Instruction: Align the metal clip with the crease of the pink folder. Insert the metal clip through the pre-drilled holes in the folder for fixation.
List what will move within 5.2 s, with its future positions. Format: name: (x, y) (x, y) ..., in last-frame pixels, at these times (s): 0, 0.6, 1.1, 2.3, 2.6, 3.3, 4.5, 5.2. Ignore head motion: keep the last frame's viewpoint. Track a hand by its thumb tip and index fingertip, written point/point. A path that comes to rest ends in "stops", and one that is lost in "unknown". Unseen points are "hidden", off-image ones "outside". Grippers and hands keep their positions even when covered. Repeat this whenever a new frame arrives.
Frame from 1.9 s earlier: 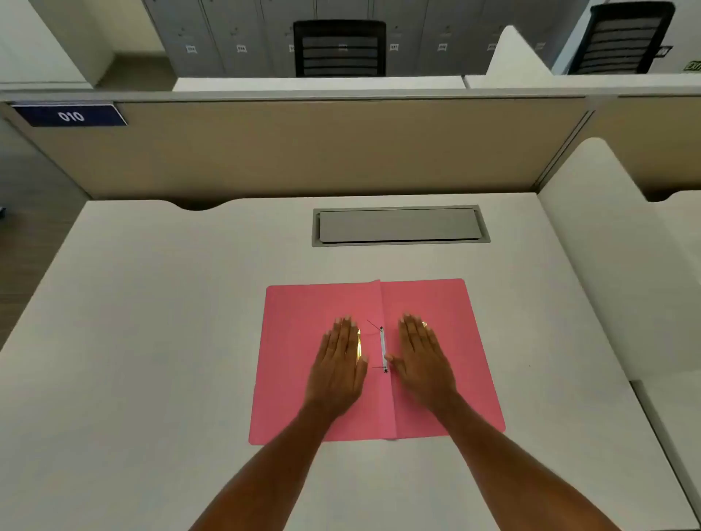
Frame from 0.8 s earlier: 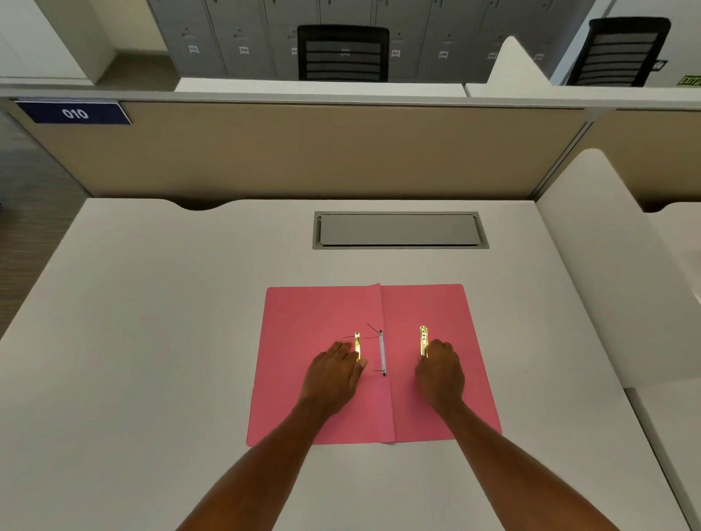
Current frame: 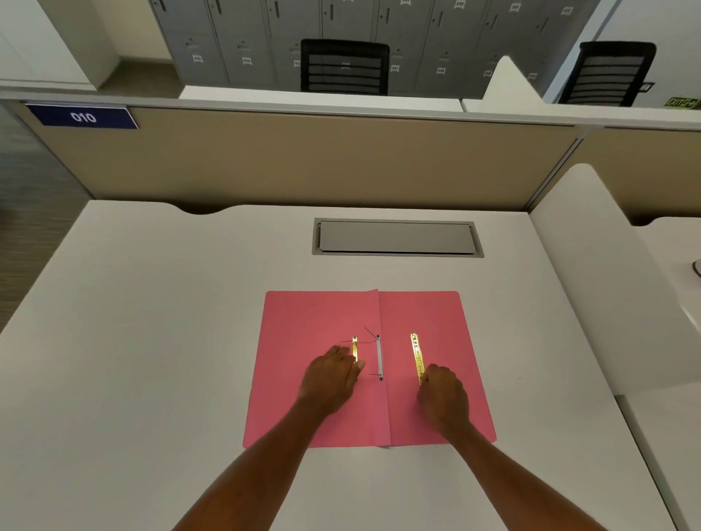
flat gold metal clip bar: (418, 358) (414, 356) (396, 353) (384, 357) (379, 355) stops
left hand: (357, 361)/(351, 364) (357, 359)/(352, 363) (366, 373)/(366, 348) (376, 372)/(383, 367) (357, 344)/(359, 328) (365, 344)/(374, 336) (373, 356)/(355, 324) (377, 358)/(354, 319)
right hand: (428, 378)/(428, 378) (421, 376)/(426, 376) (400, 377)/(397, 373) (390, 381)/(388, 377) (386, 383)/(383, 376) (385, 383)/(382, 375) (392, 385)/(386, 379) (384, 380)/(382, 366)

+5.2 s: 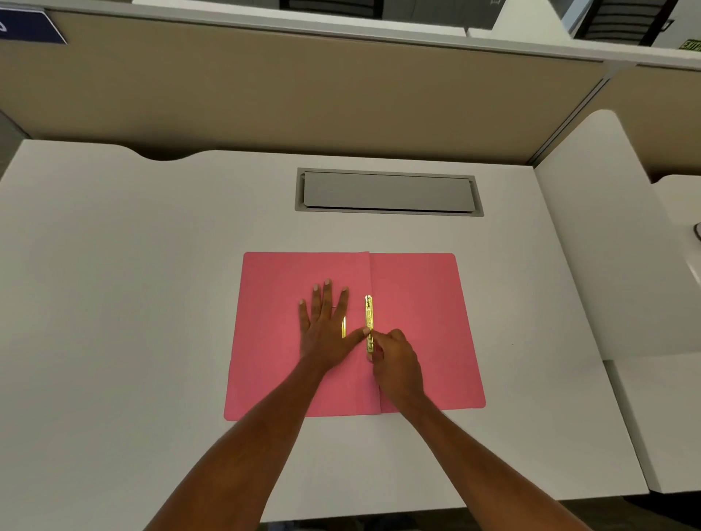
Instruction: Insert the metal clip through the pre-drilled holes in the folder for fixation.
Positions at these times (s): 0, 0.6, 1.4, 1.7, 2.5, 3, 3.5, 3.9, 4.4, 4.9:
right hand: (375, 348)/(372, 334) (372, 298)/(368, 298) (369, 298)/(374, 297) (373, 297)/(377, 295) (378, 290)/(381, 287) (367, 358)/(370, 352) (373, 359)/(371, 348) (380, 367)/(377, 355) (371, 369)/(373, 358) (364, 381)/(371, 358)

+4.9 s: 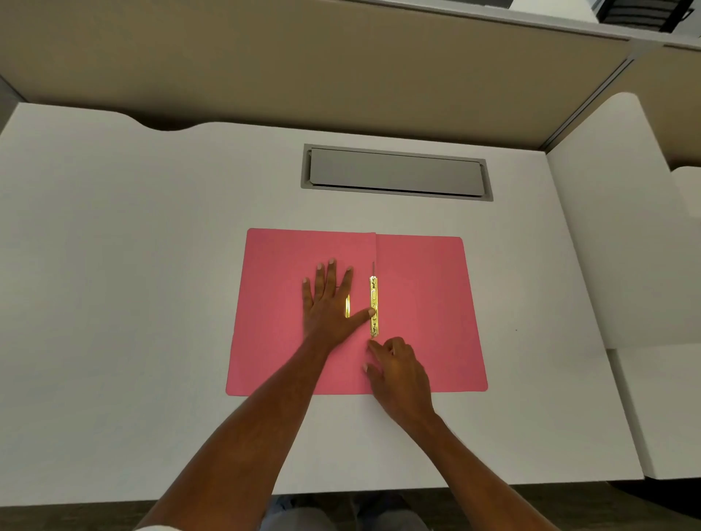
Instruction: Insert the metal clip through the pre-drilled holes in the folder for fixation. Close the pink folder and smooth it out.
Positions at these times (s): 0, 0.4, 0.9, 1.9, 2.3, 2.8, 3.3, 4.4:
pink folder: (357, 311) (357, 311) (357, 311) (362, 316) (372, 316) (422, 302) (417, 308) (373, 239)
left hand: (372, 307)/(347, 264) (363, 307)/(346, 268) (263, 338)/(241, 321) (228, 306)/(237, 327) (253, 284)/(296, 305) (417, 352)/(412, 320) (403, 374)/(397, 335) (338, 295)/(325, 263)
right hand: (367, 360)/(375, 338) (343, 378)/(370, 327) (343, 378)/(371, 325) (347, 381)/(370, 327) (359, 366)/(374, 323) (458, 317)/(463, 289) (444, 367)/(465, 339) (431, 314)/(430, 309)

